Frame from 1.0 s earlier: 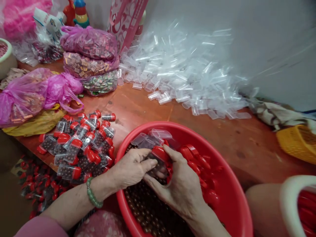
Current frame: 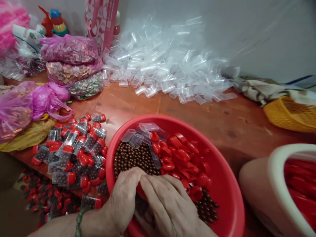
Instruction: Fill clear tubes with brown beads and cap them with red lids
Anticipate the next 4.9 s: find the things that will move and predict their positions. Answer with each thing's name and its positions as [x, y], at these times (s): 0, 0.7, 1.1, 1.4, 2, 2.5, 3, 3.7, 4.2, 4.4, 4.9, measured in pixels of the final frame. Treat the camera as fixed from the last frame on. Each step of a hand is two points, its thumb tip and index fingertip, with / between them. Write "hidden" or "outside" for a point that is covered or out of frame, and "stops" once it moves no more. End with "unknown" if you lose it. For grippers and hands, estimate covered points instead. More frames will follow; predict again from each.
clear plastic tube: [140, 201] [50, 214] hidden hidden hidden hidden hidden hidden hidden hidden hidden
clear plastic tube: [137, 140] [134, 140] [137, 153] [134, 165] [144, 189] [145, 180] [145, 178] [143, 177] [137, 167] [136, 164] [156, 187]
right hand: [141, 199]/[138, 182] [133, 144]/[133, 135] [135, 152]/[136, 143] [130, 167]/[132, 167] [134, 173]/[139, 184] [154, 157]/[153, 155] [154, 145]/[149, 140] [148, 148]/[146, 140] [166, 144]/[161, 141] [166, 148]/[163, 149] [167, 174]/[156, 165]

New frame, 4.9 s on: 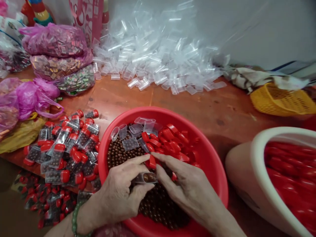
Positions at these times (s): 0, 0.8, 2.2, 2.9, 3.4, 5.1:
clear plastic tube: [145, 179] [141, 174] [137, 163] [136, 164] [132, 160] [49, 215]
red lid: [153, 162] [166, 155] [162, 160] [142, 154] [137, 153] [59, 213]
left hand: [150, 183]/[157, 176] [150, 183]/[157, 179] [145, 171]/[148, 167] [144, 172]/[144, 173] [143, 166]/[140, 167] [63, 213]/[70, 205]
right hand: [158, 165]/[147, 157] [163, 162]/[163, 149] [166, 165]/[156, 154] [144, 160]/[140, 152] [128, 174]/[135, 141] [151, 154]/[151, 152]

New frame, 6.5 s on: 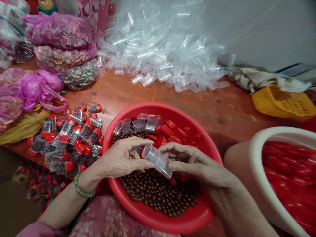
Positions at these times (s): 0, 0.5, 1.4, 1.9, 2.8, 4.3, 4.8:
clear plastic tube: [152, 155] [140, 137] [138, 124] stops
clear plastic tube: hidden [132, 150] hidden hidden hidden [140, 149] [139, 149]
clear plastic tube: [164, 167] [154, 158] [150, 154] [156, 159] [173, 174] hidden hidden
left hand: [154, 164]/[153, 139] [145, 142]/[144, 131] [130, 150]/[135, 148] [130, 152]/[131, 154] [138, 180]/[138, 185] [146, 153]/[154, 139] [150, 158]/[149, 153]
right hand: [167, 164]/[157, 154] [150, 165]/[147, 155] [155, 156]/[147, 151] [142, 174]/[128, 172] [173, 182]/[160, 166] [137, 164]/[131, 164] [154, 163]/[150, 154]

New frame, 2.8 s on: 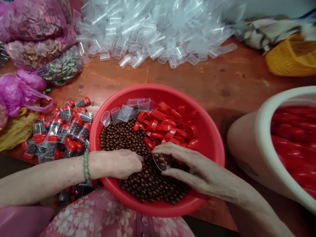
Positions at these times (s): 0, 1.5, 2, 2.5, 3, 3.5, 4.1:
clear plastic tube: hidden [121, 142] [119, 142] [123, 145] [120, 138] [120, 144] [145, 157]
left hand: [131, 170]/[132, 175] [125, 146]/[135, 128] [128, 151]/[131, 144] [132, 156]/[139, 148] [127, 153]/[134, 137] [125, 162]/[137, 132] [159, 161]/[162, 155]
right hand: [162, 169]/[150, 154] [131, 154]/[125, 155] [137, 154]/[134, 145] [126, 153]/[137, 150] [143, 181]/[137, 165] [166, 146]/[159, 151] [192, 132]/[183, 131]

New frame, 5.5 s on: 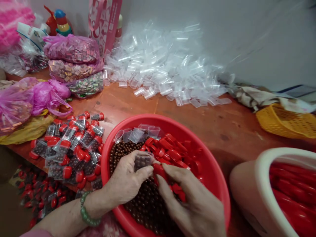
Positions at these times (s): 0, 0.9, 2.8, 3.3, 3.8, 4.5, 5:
clear plastic tube: [144, 162] [154, 175] [147, 194] hidden hidden hidden hidden
clear plastic tube: hidden hidden [137, 173] [137, 173] [135, 174] [139, 172] [143, 171]
red lid: [159, 171] [160, 166] [151, 184] [95, 223] hidden hidden hidden
left hand: [156, 169]/[155, 161] [165, 185]/[170, 185] unknown
right hand: [161, 176]/[161, 167] [165, 171]/[156, 162] [147, 195]/[144, 179] [153, 192]/[144, 173] [140, 175]/[135, 173] [142, 179]/[137, 173] unknown

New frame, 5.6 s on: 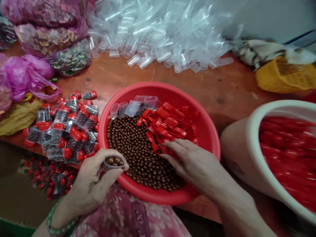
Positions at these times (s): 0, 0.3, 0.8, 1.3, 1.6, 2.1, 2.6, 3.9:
clear plastic tube: [113, 163] [129, 151] [135, 153] [137, 141] [135, 137] [136, 136] [134, 134] [139, 138]
red lid: hidden hidden [169, 138] [157, 135] [153, 137] [148, 128] [151, 129] [148, 119]
red lid: hidden hidden [187, 121] [180, 132] [176, 135] hidden hidden hidden
left hand: [121, 166]/[126, 163] [138, 157]/[140, 152] [150, 156]/[147, 150] [154, 147]/[149, 144] [150, 141]/[147, 135] [149, 140]/[151, 133] [148, 139]/[152, 129] [145, 138]/[152, 142]
right hand: [163, 152]/[163, 151] [155, 147]/[150, 148] [173, 131]/[171, 108] [164, 134]/[165, 128] [159, 138]/[161, 126] [149, 139]/[148, 114] [146, 136]/[154, 127] [159, 128]/[148, 122]

